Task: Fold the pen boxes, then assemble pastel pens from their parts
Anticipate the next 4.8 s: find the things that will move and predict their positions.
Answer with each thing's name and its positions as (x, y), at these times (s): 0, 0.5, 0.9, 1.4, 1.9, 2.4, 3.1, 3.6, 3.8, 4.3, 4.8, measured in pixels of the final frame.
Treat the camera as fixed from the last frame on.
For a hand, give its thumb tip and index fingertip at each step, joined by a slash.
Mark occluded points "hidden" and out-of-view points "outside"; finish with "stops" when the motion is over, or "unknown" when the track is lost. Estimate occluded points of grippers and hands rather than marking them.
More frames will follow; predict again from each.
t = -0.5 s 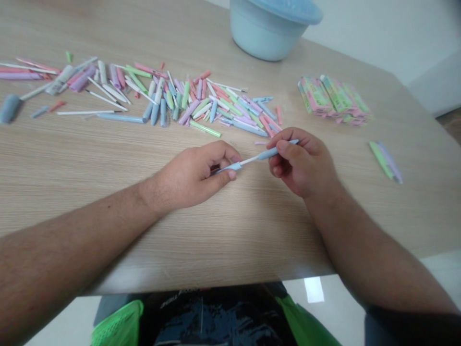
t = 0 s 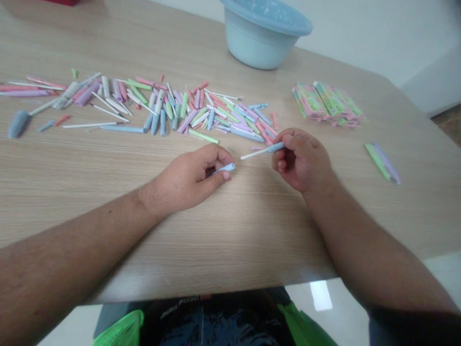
light blue pen barrel: (224, 169) (214, 165) (216, 164) (208, 160) (198, 149) (210, 159) (207, 158) (200, 148) (202, 150) (209, 160) (208, 161)
light blue pen grip with white refill: (273, 148) (259, 159) (258, 160) (252, 160) (244, 161) (236, 165) (234, 168) (228, 160) stops
left hand: (230, 175)/(227, 168) (217, 175)/(219, 167) (220, 173)/(220, 165) (218, 171)/(219, 158) (216, 156)/(213, 148) (236, 167)/(228, 164) (238, 168)/(225, 165) (224, 155)/(215, 152) (228, 160)/(218, 154) (238, 168)/(232, 167) (238, 163)/(224, 167)
right hand: (277, 140)/(279, 143) (260, 152)/(263, 153) (258, 153)/(261, 155) (254, 157)/(256, 156) (245, 162)/(250, 159) (235, 170)/(244, 167) (230, 176)/(241, 171) (234, 177)/(235, 171) (233, 176)/(236, 172) (230, 179)/(236, 186) (232, 177)/(238, 185)

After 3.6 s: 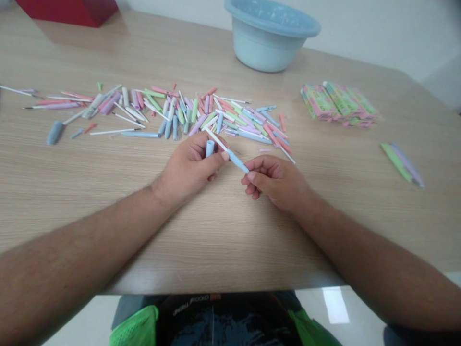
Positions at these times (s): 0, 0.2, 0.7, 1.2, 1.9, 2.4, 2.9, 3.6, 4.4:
light blue pen barrel: (210, 150) (212, 153) (219, 162) (218, 162) stops
left hand: (233, 157)/(224, 154) (237, 161)/(226, 156) (247, 169)/(240, 168) (247, 164)/(233, 169) (252, 166)/(236, 168) (251, 167)/(241, 167) (250, 164)/(239, 163) (252, 164)/(235, 168) (253, 168)/(238, 166)
right hand: (242, 179)/(244, 172) (242, 177)/(244, 173) (238, 180)/(244, 187) (240, 178)/(246, 186) (240, 179)/(245, 187) (241, 178)/(247, 187) (242, 176)/(246, 184) (242, 178)/(246, 185) (238, 180)/(244, 189)

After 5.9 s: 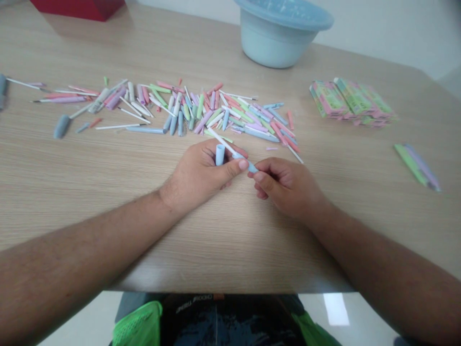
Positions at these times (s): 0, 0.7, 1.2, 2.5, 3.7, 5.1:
light blue pen barrel: (220, 156) (223, 160) (225, 161) (230, 169) (232, 156) (236, 170)
light blue pen grip with white refill: (243, 161) (245, 162) (246, 165) (248, 168) (284, 152) (265, 167)
left hand: (260, 161)/(243, 162) (261, 166)/(245, 163) (262, 168)/(247, 167) (261, 179)/(253, 173) (230, 160)/(247, 156) (242, 173)/(251, 173)
right hand: (249, 176)/(254, 182) (243, 175)/(254, 184) (250, 176)/(250, 189) (247, 177)/(248, 172) (284, 154)/(281, 152) (262, 169)/(260, 168)

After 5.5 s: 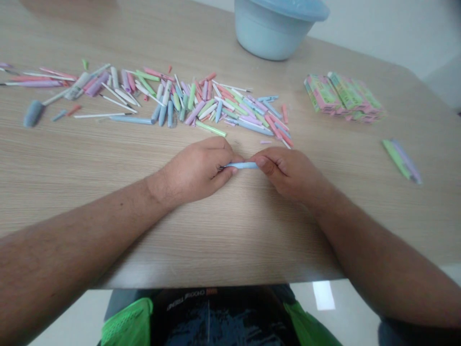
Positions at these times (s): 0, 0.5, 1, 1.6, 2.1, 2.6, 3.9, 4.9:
light blue pen grip with white refill: (253, 165) (255, 159) (258, 158) (254, 162) (256, 160) (256, 156) stops
left hand: (235, 168)/(244, 166) (233, 165)/(244, 164) (234, 164)/(243, 164) (233, 164)/(244, 163) (233, 163)/(243, 162) (232, 161)/(242, 160) (232, 160)/(243, 157) (234, 163)/(244, 161)
right hand: (253, 159)/(254, 172) (254, 159)/(256, 166) (256, 163)/(252, 156) (252, 155)/(252, 165) (260, 165)/(247, 153) (260, 158)/(254, 151) (261, 158)/(264, 155) (258, 158)/(266, 162)

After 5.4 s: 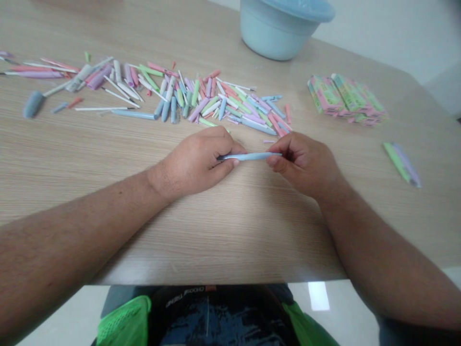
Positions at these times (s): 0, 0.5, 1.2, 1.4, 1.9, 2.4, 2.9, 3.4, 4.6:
left hand: (237, 160)/(247, 159) (236, 161)/(246, 160) (235, 159)/(244, 159) (237, 161)/(247, 159) (235, 158)/(242, 158) (234, 158)/(240, 159) (234, 161)/(239, 162) (234, 159)/(238, 160) (237, 166)/(238, 168)
right hand: (262, 157)/(269, 160) (260, 154)/(270, 172) (262, 152)/(268, 166) (265, 149)/(269, 168) (259, 157)/(261, 156) (259, 153)/(265, 171) (254, 154)/(265, 178) (258, 160)/(257, 155) (258, 158)/(264, 167)

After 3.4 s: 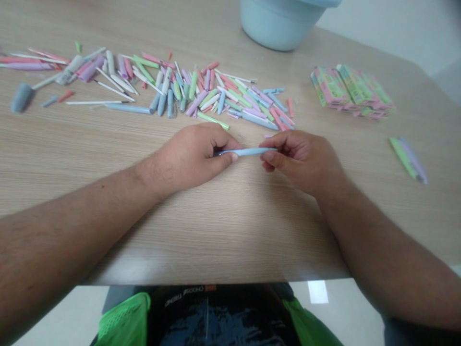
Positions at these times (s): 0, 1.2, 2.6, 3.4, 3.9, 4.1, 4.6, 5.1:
light blue pen barrel: (230, 153) (239, 158) (239, 158) (239, 152) (233, 151) (237, 156) (235, 153) (229, 96)
light blue pen grip with white refill: (259, 151) (261, 154) (261, 157) (263, 148) (259, 150) (259, 154) (257, 155) (265, 128)
left hand: (234, 155)/(239, 156) (237, 162)/(238, 165) (238, 161)/(239, 165) (236, 157)/(238, 160) (235, 156)/(239, 156) (235, 159)/(236, 161) (234, 157)/(234, 157) (235, 126)/(225, 94)
right hand: (259, 156)/(258, 151) (259, 154)/(266, 163) (258, 155)/(269, 165) (264, 146)/(264, 145) (260, 143)/(269, 163) (258, 152)/(265, 164) (251, 151)/(262, 167) (267, 127)/(265, 146)

